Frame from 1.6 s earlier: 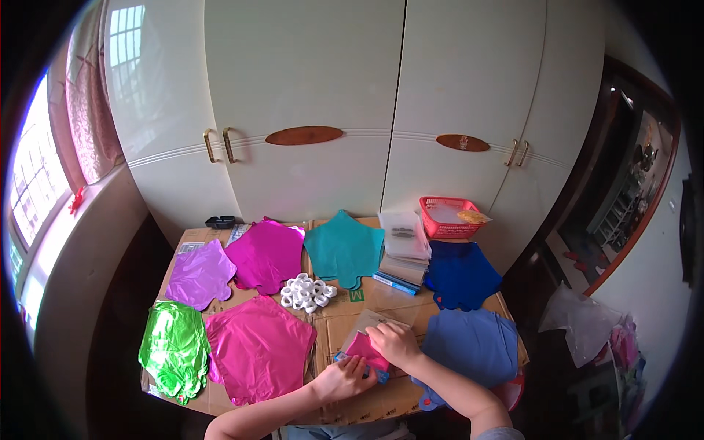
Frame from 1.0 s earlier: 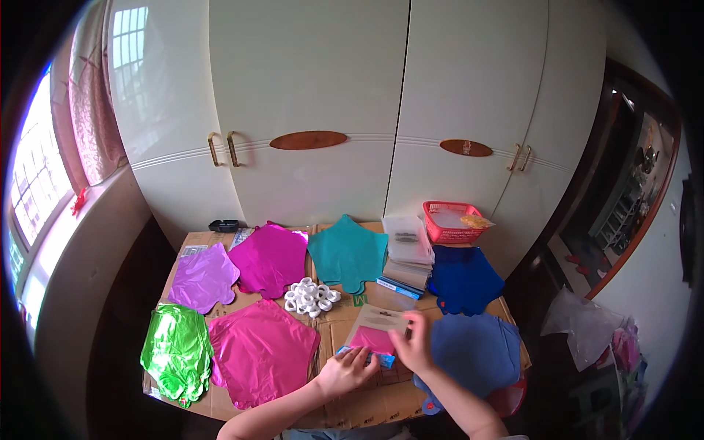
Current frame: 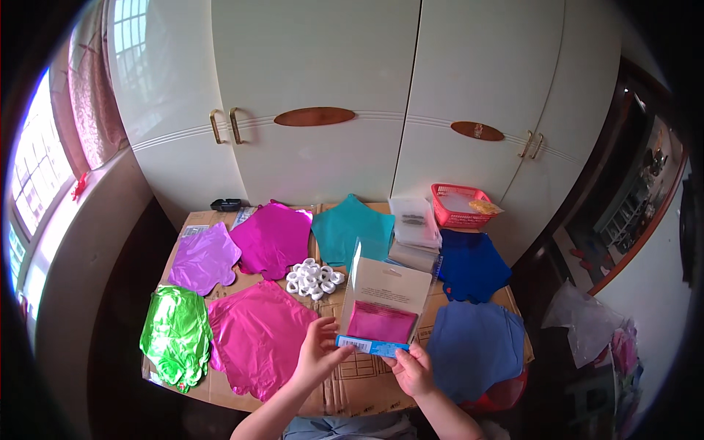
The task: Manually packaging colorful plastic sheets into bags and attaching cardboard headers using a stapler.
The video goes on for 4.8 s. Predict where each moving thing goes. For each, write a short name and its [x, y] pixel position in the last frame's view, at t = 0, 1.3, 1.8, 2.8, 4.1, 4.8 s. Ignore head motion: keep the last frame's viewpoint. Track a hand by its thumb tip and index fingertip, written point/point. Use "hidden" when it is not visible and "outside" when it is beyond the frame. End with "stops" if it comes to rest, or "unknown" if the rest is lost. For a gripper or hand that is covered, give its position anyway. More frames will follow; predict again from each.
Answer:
clear bag with card and folded pink sheets: [384, 308] [363, 304] [368, 306] [380, 328] stops
left hand: [346, 343]/[341, 327] [351, 346]/[348, 337] [353, 347]/[351, 342] [363, 374]/[370, 364] [304, 338]/[301, 337] [356, 356]/[347, 354]
right hand: [399, 350]/[389, 333] [387, 346]/[391, 328] [385, 349]/[394, 335] [406, 360]/[397, 353] [397, 370]/[393, 356] [394, 358]/[399, 355]

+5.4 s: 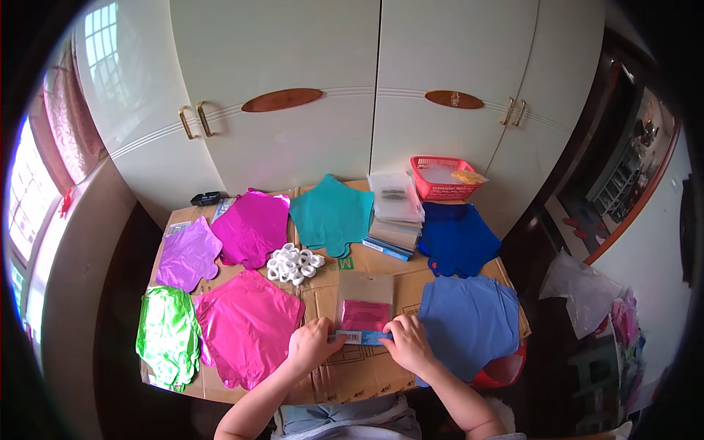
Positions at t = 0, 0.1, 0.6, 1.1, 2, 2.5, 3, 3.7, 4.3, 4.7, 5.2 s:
left hand: [345, 338]/[328, 327] [344, 339]/[327, 328] [358, 324]/[370, 319] [349, 320]/[373, 320] [342, 314]/[347, 300] [311, 357]/[316, 342] [334, 394]/[339, 376] [336, 361]/[331, 353] [332, 359]/[337, 352] [324, 360]/[333, 353] [332, 349]/[330, 347]
right hand: [382, 341]/[388, 329] [382, 340]/[388, 331] [384, 340]/[386, 337] [390, 361]/[389, 357] [412, 240]/[415, 236] [366, 341]/[362, 326] [371, 350]/[367, 341] [371, 345]/[364, 336] [372, 340]/[369, 334] [378, 358]/[381, 346] [380, 351]/[381, 344]

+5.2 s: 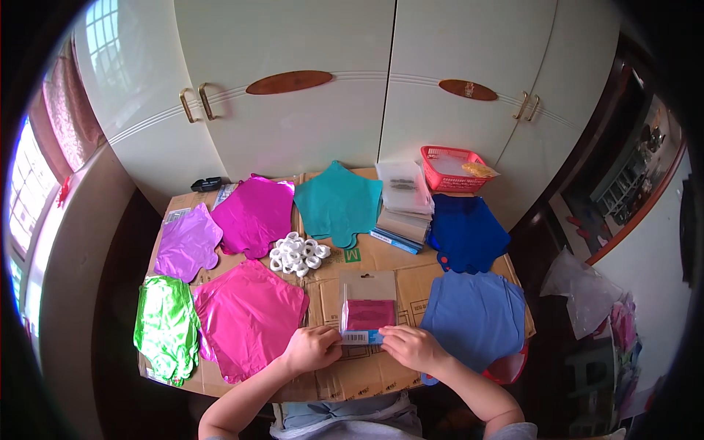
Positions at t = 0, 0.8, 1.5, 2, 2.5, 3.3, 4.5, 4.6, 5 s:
clear bag with card and folded pink sheets: [368, 309] [369, 306] [406, 314] [504, 363] hidden hidden hidden hidden hidden
pink star-shaped foil sheet: [251, 318] [251, 318] [251, 318] [251, 318] [251, 318] [248, 318] [250, 314] [250, 313] [263, 298]
left hand: [336, 345]/[334, 342] [353, 334]/[331, 321] [347, 340]/[354, 340] [321, 351]/[329, 350] [252, 429]/[255, 427] outside [237, 363]/[235, 354] [243, 359]/[232, 344] [252, 366]/[241, 315]
right hand: [385, 348]/[387, 340] [383, 335]/[400, 299] [427, 340]/[419, 341] [527, 357]/[529, 353] [543, 316]/[549, 306] [240, 374]/[237, 364] [241, 356]/[246, 348] [239, 347]/[244, 344] [273, 278]/[264, 275]

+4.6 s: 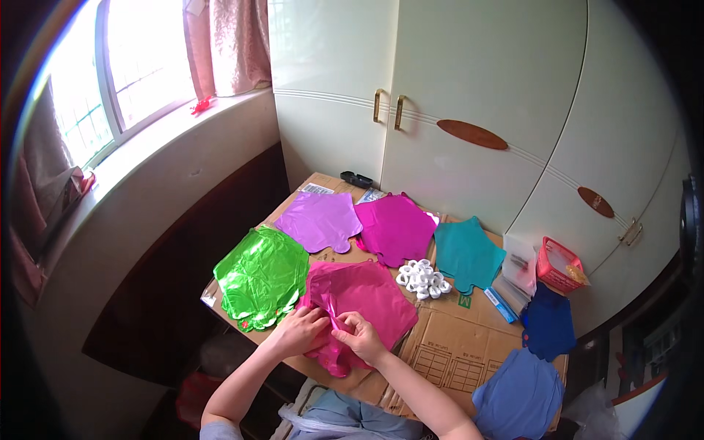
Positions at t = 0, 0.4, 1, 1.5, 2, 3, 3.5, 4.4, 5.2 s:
pink star-shaped foil sheet: [361, 306] [384, 300] [491, 322] [465, 354] [455, 356] [461, 352] stops
light blue star-shaped foil sheet: [519, 396] [519, 396] [519, 396] [519, 396] [519, 396] [530, 395] [528, 393] [577, 436] [549, 327]
left hand: [326, 340]/[324, 322] [328, 349]/[347, 303] [334, 342]/[344, 299] [425, 371]/[446, 357] [424, 380]/[448, 357] [482, 408]/[494, 398] [493, 410]/[501, 400] [488, 407]/[522, 383] [501, 377]/[516, 356]
right hand: [334, 329]/[339, 328] [406, 288]/[398, 282] [473, 376]/[480, 375] [438, 396]/[445, 385] [484, 409]/[494, 406] [497, 408]/[505, 408] [507, 406]/[508, 406] [605, 439]/[607, 436] [523, 320]/[526, 323]

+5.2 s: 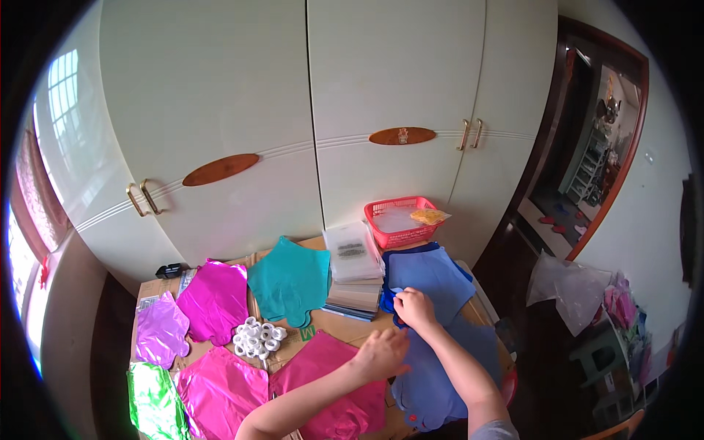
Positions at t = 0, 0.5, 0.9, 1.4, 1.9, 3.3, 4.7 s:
light blue star-shaped foil sheet: [430, 283] [433, 274] [486, 244] [548, 200] [361, 213] hidden [225, 293]
dark blue star-shaped foil sheet: [389, 275] [400, 285] [437, 272] [527, 206] [341, 199] [295, 220] [193, 296]
teal star-shaped foil sheet: [288, 279] [288, 279] [288, 279] [288, 279] [288, 279] [297, 262] hidden
magenta star-shaped foil sheet: [213, 300] [213, 300] [213, 300] [213, 300] [213, 300] [213, 300] [206, 331]
left hand: [405, 369]/[406, 341] [400, 313]/[397, 291] [402, 314]/[404, 299] [397, 301]/[402, 285] [276, 287]/[277, 279] [282, 312]/[277, 297] [201, 344]/[203, 333]
right hand: [393, 299]/[399, 299] [402, 295]/[407, 295] [458, 269]/[454, 269] [524, 202]/[525, 197] [331, 229]/[331, 230] [321, 237]/[320, 237] [208, 329]/[211, 326]

